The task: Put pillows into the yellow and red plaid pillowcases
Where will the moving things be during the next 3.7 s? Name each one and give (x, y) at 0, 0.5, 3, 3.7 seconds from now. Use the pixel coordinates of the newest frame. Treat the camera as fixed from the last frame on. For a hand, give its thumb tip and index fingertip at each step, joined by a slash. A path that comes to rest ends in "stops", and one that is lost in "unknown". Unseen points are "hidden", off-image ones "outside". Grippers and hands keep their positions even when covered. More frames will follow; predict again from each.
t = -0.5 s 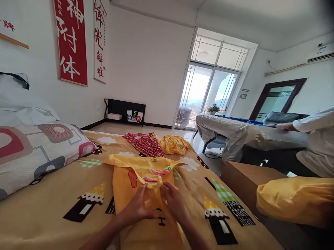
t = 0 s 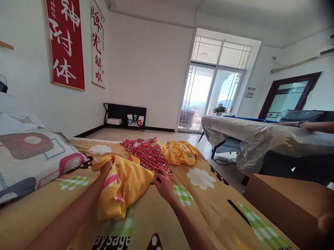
yellow rabbit-print pillowcase: (106, 179) (97, 157) stops
red plaid pillowcase: (149, 154) (151, 155) (97, 211) (168, 205)
right hand: (155, 180)/(154, 178) (167, 175)/(168, 170) (156, 229)/(144, 215) (320, 193)/(307, 181)

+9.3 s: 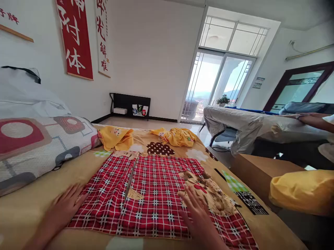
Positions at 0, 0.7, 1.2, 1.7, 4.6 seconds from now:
left hand: (81, 195)/(84, 185) (71, 203)/(74, 199) (106, 202)/(102, 190) (107, 205)/(105, 189) unknown
right hand: (185, 210)/(181, 196) (106, 204)/(113, 186) (99, 173)/(101, 166) (116, 158)/(120, 154) (183, 196)/(192, 174)

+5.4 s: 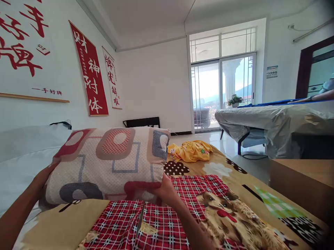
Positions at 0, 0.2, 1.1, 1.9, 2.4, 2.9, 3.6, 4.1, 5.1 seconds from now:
pillow with red and gray squares: (109, 165) (104, 195) (102, 192) (101, 191) (99, 200) (105, 197) (100, 194) (96, 197) (94, 189)

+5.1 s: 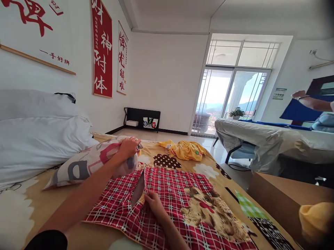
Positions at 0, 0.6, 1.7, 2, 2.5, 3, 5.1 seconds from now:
red plaid pillowcase: (170, 205) (183, 207) (182, 216) (185, 214) (187, 215) (185, 216) (201, 201)
pillow with red and gray squares: (94, 163) hidden (106, 172) (106, 172) (107, 172) (111, 171) (131, 188)
right hand: (144, 195)/(146, 201) (157, 192)/(157, 199) (156, 185)/(155, 186) (156, 169)/(154, 172) (152, 173)/(152, 169) (156, 170)/(155, 167) (160, 161)/(157, 159)

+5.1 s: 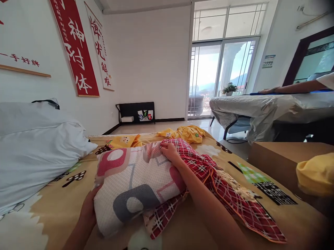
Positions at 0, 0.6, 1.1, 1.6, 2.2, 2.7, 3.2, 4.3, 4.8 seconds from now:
red plaid pillowcase: (209, 181) (207, 181) (182, 138) (169, 117) (179, 118) (166, 110) (164, 125) (161, 122) (156, 102)
pillow with red and gray squares: (138, 184) (143, 186) (149, 183) (162, 171) (164, 177) (164, 169) (165, 174) (163, 175) (157, 169)
left hand: (103, 190)/(105, 189) (114, 192)/(116, 191) (141, 205)/(140, 200) (165, 217)/(169, 216) (157, 129)/(158, 131) (115, 124)/(116, 128) (131, 141)/(133, 141) (132, 140)/(133, 141) (134, 117)/(135, 120)
right hand: (162, 151)/(159, 150) (164, 149)/(160, 145) (153, 141)/(147, 134) (158, 137)/(153, 125) (169, 146)/(158, 140) (209, 122)/(211, 116) (195, 141)/(193, 137) (190, 143)/(188, 134) (179, 124)/(178, 125)

